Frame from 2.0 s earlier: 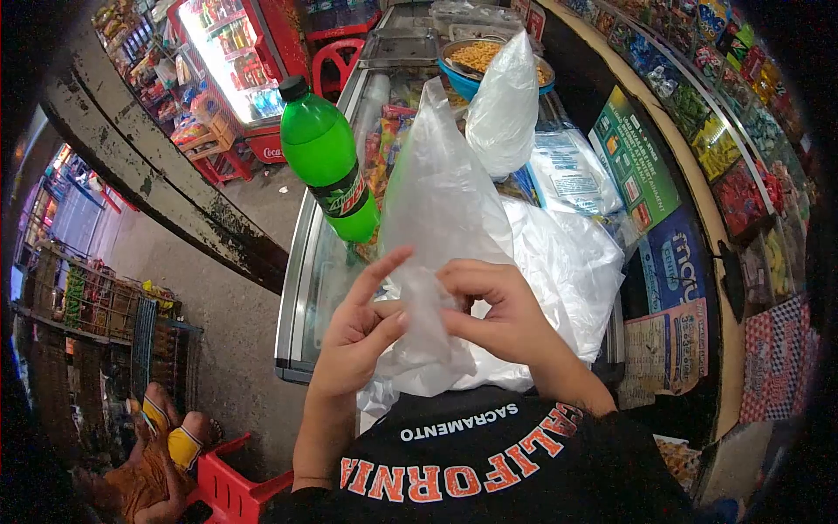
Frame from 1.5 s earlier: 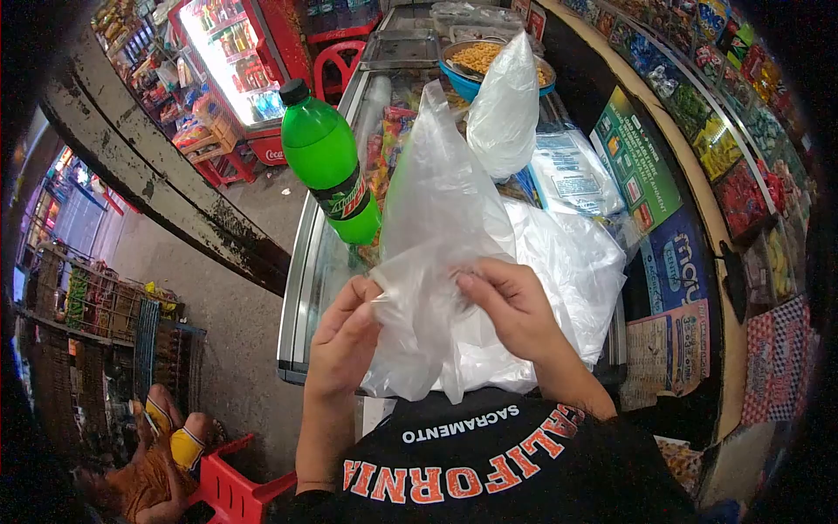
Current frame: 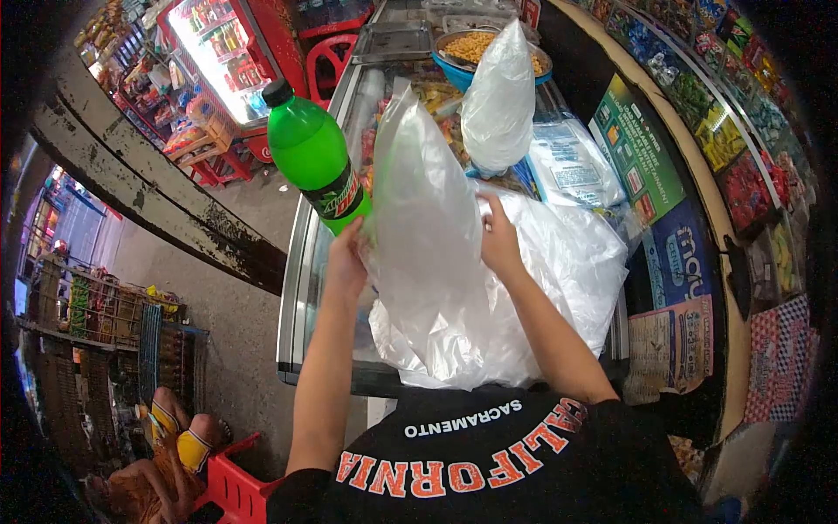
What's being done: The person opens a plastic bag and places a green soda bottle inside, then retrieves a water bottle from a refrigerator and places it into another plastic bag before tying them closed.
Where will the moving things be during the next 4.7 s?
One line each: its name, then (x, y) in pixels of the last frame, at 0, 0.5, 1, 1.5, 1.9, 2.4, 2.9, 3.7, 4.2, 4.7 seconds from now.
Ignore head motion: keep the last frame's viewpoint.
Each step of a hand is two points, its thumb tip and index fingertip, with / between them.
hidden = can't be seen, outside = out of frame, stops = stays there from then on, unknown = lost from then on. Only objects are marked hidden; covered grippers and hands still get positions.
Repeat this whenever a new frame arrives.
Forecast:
translucent plastic bag: (427, 236) (427, 236) (433, 232) (426, 199) (426, 207) (414, 195) stops
translucent plastic bag: hidden hidden hidden hidden hidden hidden hidden (468, 283) (479, 272) (511, 267)
left hand: (367, 226)/(372, 219) (377, 227)/(385, 220) (371, 245)/(371, 241) (465, 222)/(393, 153) (456, 277)/(376, 230) (443, 265)/(379, 220) (469, 327)/(464, 294) (466, 308)/(456, 253) (453, 315)/(442, 251) (477, 328)/(485, 277)
right hand: (472, 218)/(476, 198) (453, 205)/(444, 203) (462, 212)/(468, 202) (428, 243)/(455, 163) (429, 286)/(459, 212) (420, 269)/(444, 199) (527, 295)/(547, 260) (559, 267)/(548, 227) (500, 316)/(542, 246) (502, 361)/(510, 309)

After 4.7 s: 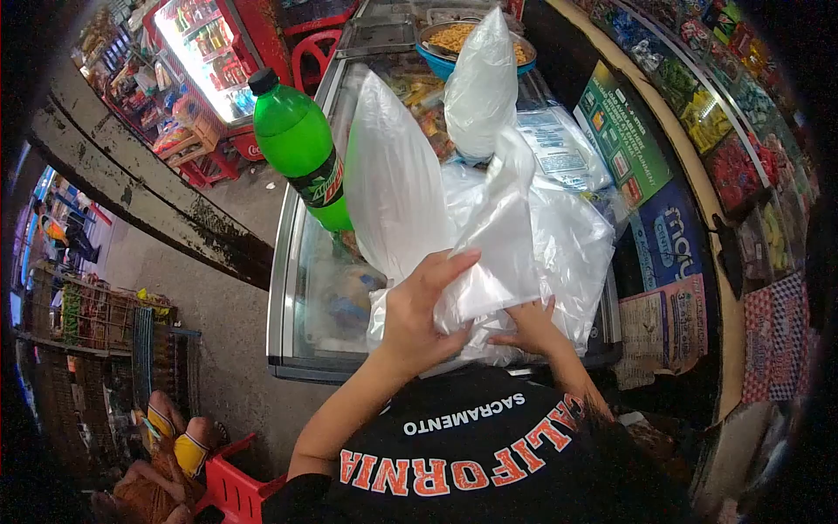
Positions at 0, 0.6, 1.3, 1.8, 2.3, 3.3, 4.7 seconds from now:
translucent plastic bag: (495, 242) (473, 251) (438, 270) (443, 292) (472, 281) (461, 294) (420, 202)
left hand: (463, 306)/(469, 252) (440, 304)/(410, 243) (458, 290)/(443, 243) (466, 274)/(466, 239) (385, 265)/(374, 278) (367, 349)/(371, 309) (311, 270)/(312, 267)
right hand: (493, 347)/(498, 294) (532, 244)/(559, 190) (477, 255)/(480, 246) (465, 253)/(457, 255) (569, 195)/(544, 193) (539, 180)/(543, 206) (462, 178)/(482, 154)

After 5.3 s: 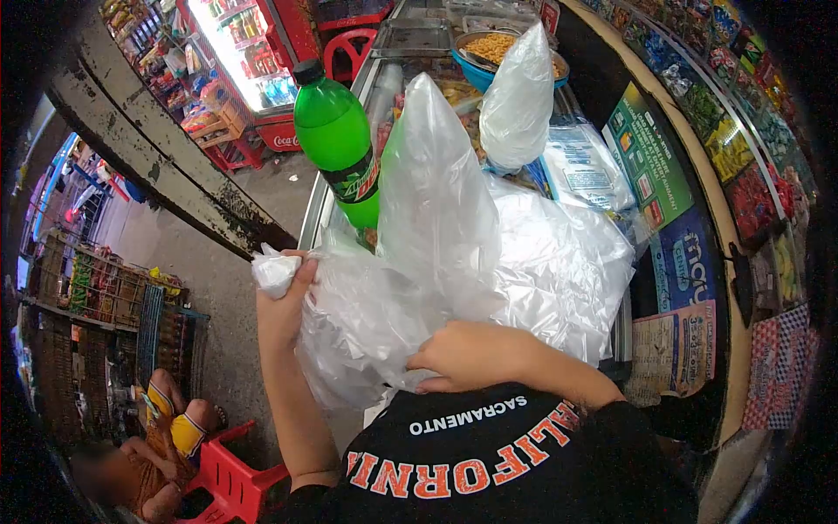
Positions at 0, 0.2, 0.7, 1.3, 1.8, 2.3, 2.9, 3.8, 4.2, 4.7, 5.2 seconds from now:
translucent plastic bag: (373, 321) (380, 336) (365, 328) (388, 340) (390, 332) (398, 339) (470, 317) (449, 204) (450, 207) (441, 212) (432, 169)
translucent plastic bag: hidden hidden hidden hidden hidden hidden hidden (404, 329) (402, 326) (414, 328) (339, 296)
left hand: (315, 265)/(310, 259) (333, 300)/(329, 285) (327, 319)/(313, 287) (365, 305)/(358, 285) (337, 289)/(334, 280) (366, 281)/(360, 271) (327, 374)/(337, 350) (388, 246)/(389, 234) (381, 225)/(387, 221) (385, 232)/(387, 236) (444, 196)/(393, 140)
right hand: (431, 383)/(414, 361) (391, 323)/(364, 274) (382, 291)/(383, 281) (375, 284)/(373, 267) (390, 284)/(386, 274) (385, 279)/(380, 295) (610, 196)/(596, 225) (481, 230)/(486, 202) (477, 199)/(479, 185) (460, 204)/(459, 196) (417, 221)/(452, 118)

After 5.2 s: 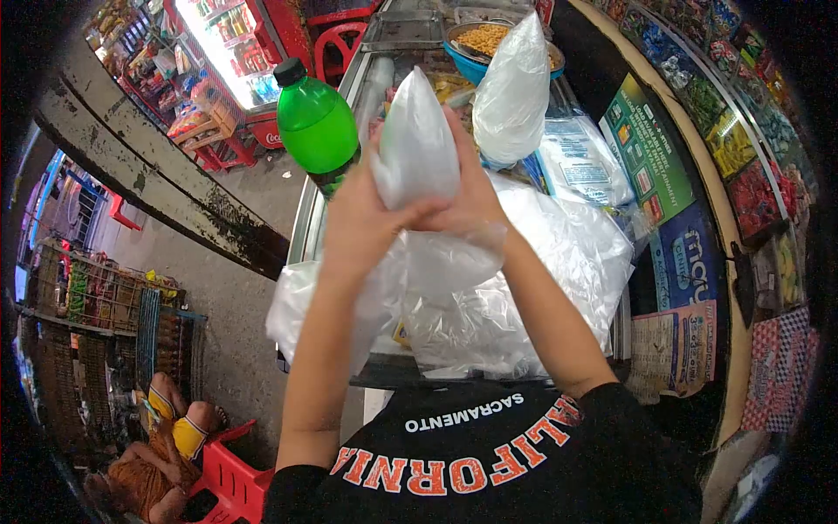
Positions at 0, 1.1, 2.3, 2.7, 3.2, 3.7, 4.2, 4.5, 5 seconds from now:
translucent plastic bag: (327, 308) (466, 291) (423, 295) (419, 343) (423, 318) (421, 322) (433, 286) (459, 317) (357, 232)
left hand: (434, 200)/(379, 141) (454, 295)/(369, 174) (365, 256)/(401, 243) (369, 316)/(357, 272) (371, 273)/(397, 272) (431, 299)/(433, 278) (309, 262)/(343, 251) (349, 321)/(340, 334) (274, 152)/(323, 113)
right hand: (407, 227)/(442, 116) (508, 321)/(517, 306) (495, 323)/(492, 286) (511, 263)/(501, 267) (474, 289)/(468, 281) (453, 283)/(449, 283) (544, 214)/(521, 211) (561, 276)/(532, 237) (554, 110)/(518, 89)

